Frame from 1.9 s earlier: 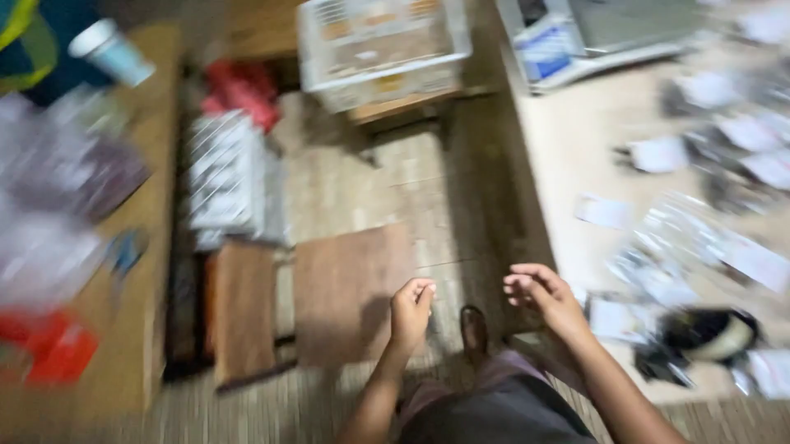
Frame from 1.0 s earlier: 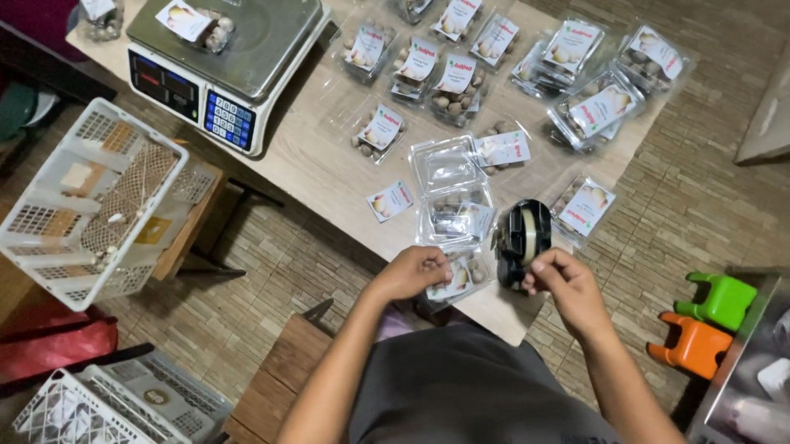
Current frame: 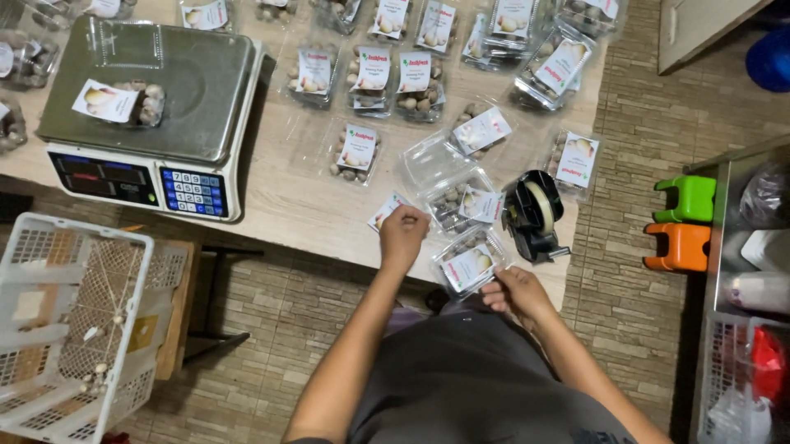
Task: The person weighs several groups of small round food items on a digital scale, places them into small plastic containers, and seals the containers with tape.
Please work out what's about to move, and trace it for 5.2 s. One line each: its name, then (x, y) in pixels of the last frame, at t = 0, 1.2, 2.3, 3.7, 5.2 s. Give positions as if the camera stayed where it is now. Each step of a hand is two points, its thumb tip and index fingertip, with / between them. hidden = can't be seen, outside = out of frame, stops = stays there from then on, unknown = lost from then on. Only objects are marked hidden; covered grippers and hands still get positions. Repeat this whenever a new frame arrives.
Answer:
labeled clear plastic container of nuts: (120, 102) (120, 102) (143, 106) (112, 115) (112, 115)
unlabeled clear clamshell container: hidden (226, 187) (121, 73) stops
left hand: (428, 221)/(424, 217) (215, 217)/(202, 196) (88, 106)/(93, 100) (89, 106)/(95, 111) (18, 61)/(70, 60)
right hand: (497, 268)/(495, 280) (267, 183)/(271, 177) (190, 98)/(200, 91) (244, 109)/(260, 99) (119, 154)/(142, 159)

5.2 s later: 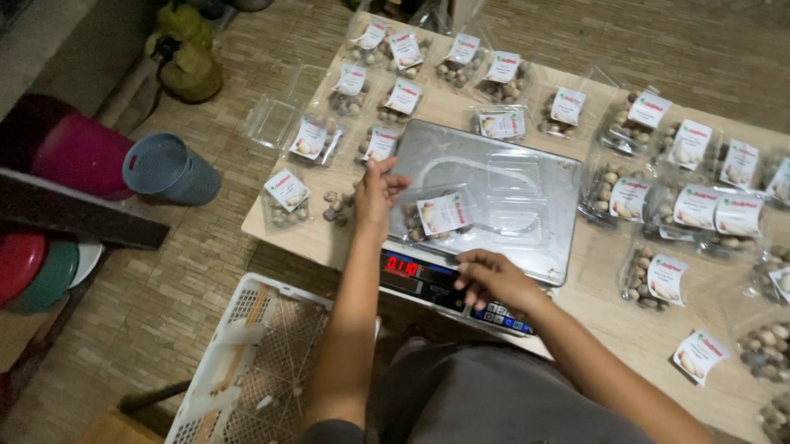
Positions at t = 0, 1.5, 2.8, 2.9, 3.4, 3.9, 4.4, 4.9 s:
labeled clear plastic container of nuts: (437, 216) (619, 351) hidden hidden hidden hidden hidden hidden
white plastic basket: (265, 368) (265, 368) (265, 368) (286, 378) (257, 404) stops
left hand: (368, 163)/(394, 160) (598, 357)/(590, 321) (408, 405)/(399, 394) (361, 427)/(351, 425) (288, 424)/(268, 443) (255, 391)/(252, 388) (264, 434)/(260, 436) (293, 395)/(289, 388)
right hand: (463, 267)/(457, 265) (619, 367)/(626, 364) (456, 396)/(428, 386) (421, 392)/(398, 381) (330, 349)/(330, 326) (338, 312)/(337, 307) (307, 354)/(304, 345) (289, 405)/(302, 389)

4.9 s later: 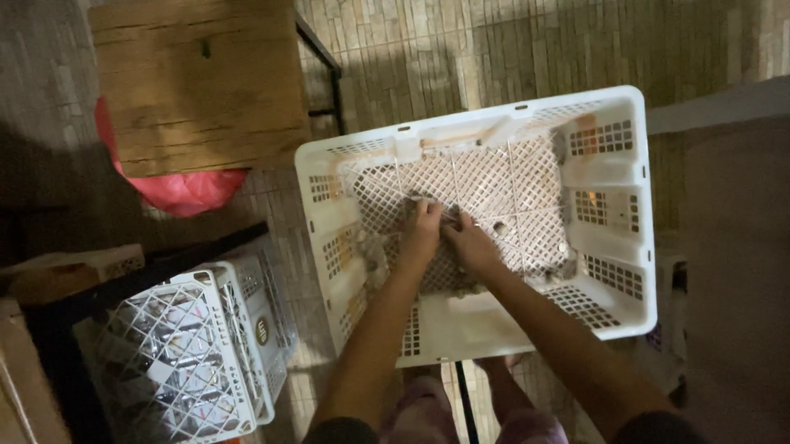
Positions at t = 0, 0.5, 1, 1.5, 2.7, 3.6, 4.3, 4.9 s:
unlabeled clear clamshell container: hidden hidden hidden hidden (745, 295) outside stops
white plastic basket: (475, 226) (475, 226) (475, 226) (475, 226) (475, 226) (475, 226) (471, 192) (471, 192)
handful of small round nuts: hidden hidden (420, 218) (507, 253) outside outside hidden hidden
handful of small round nuts: hidden hidden (460, 236) (591, 380) outside outside hidden hidden
left hand: (433, 217)/(436, 207) (386, 239)/(385, 232) (440, 233)/(433, 220) (512, 258)/(512, 246) (760, 350)/(785, 315) (467, 336)/(463, 313) (419, 271)/(405, 259) (380, 213)/(374, 207)
right hand: (433, 229)/(448, 226) (404, 245)/(408, 242) (455, 233)/(453, 218) (588, 397)/(580, 378) outside outside/(704, 429) (500, 251)/(502, 241) (480, 209)/(488, 198)

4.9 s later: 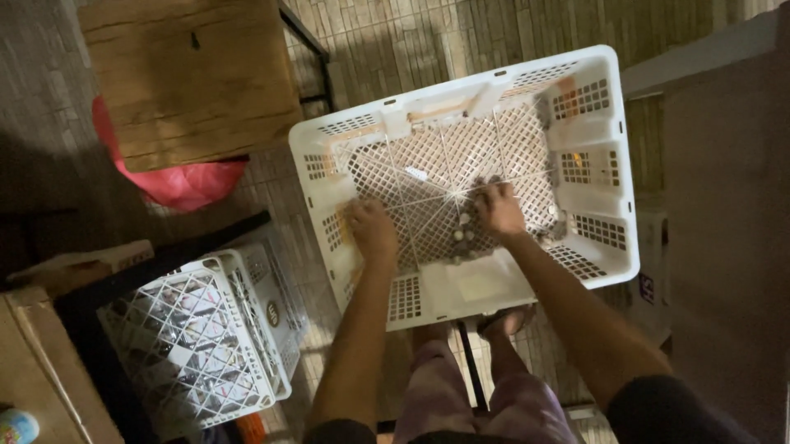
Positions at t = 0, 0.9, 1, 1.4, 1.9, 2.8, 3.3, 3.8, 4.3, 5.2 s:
handful of small round nuts: hidden hidden hidden hidden (353, 216) (486, 266) outside outside outside outside
handful of small round nuts: hidden hidden hidden hidden (467, 247) (555, 277) outside outside outside outside
left hand: (378, 213)/(371, 207) (380, 210)/(380, 215) (384, 213)/(387, 222) (381, 247)/(385, 231) (372, 215)/(373, 204) (500, 249)/(498, 243) outside outside outside (736, 214)/(745, 191)
right hand: (475, 201)/(482, 189) (454, 260)/(452, 248) (448, 270)/(452, 256) (462, 263)/(445, 259) (466, 250)/(451, 237) (559, 252)/(538, 252) outside outside outside outside

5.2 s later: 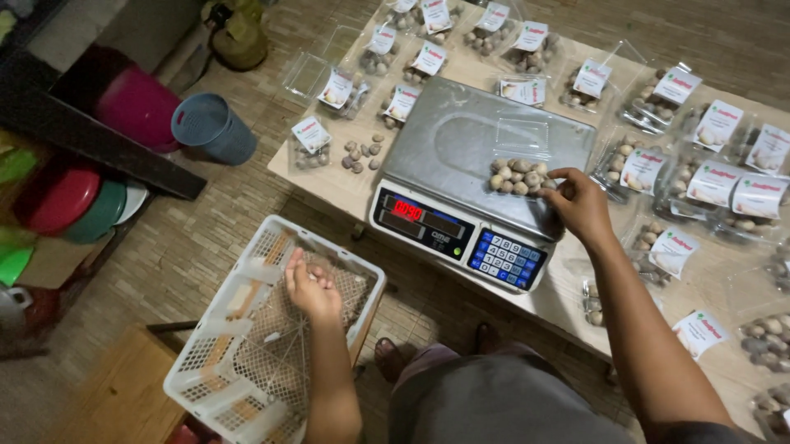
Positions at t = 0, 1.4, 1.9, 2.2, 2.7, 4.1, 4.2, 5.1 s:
left hand: (299, 261)/(298, 251) (321, 256)/(314, 243) (415, 212)/(413, 202) (489, 186)/(491, 172) (488, 191)/(483, 177) (332, 300)/(332, 292) (338, 297)/(337, 289) (353, 307)/(355, 296)
right hand: (539, 194)/(548, 176) (523, 165)/(523, 161) (536, 183)/(530, 176) (524, 183)/(526, 175) (528, 184)/(532, 175) (526, 170)/(520, 161) (523, 170)/(518, 163) (544, 159)/(543, 154)

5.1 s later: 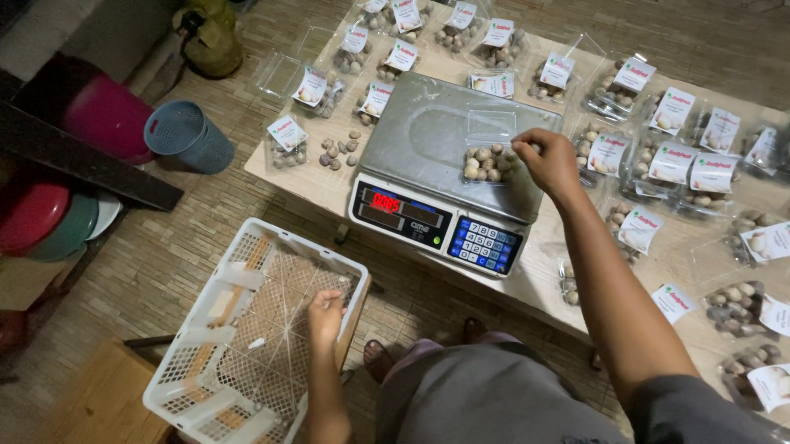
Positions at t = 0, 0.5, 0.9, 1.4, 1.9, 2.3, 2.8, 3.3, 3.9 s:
left hand: (337, 302)/(339, 292) (355, 286)/(354, 278) (364, 292)/(362, 287) (369, 293)/(364, 287) (366, 295)/(365, 291) (368, 301)/(364, 294) (367, 305)/(362, 297) (365, 304)/(365, 299) (369, 299)/(367, 296)
right hand: (513, 144)/(512, 140) (539, 158)/(534, 146) (510, 178)/(517, 158) (515, 171)/(516, 162) (560, 149)/(554, 140) (544, 141)/(554, 128) (539, 136)/(546, 118) (536, 125)/(532, 114) (529, 131)/(531, 122)

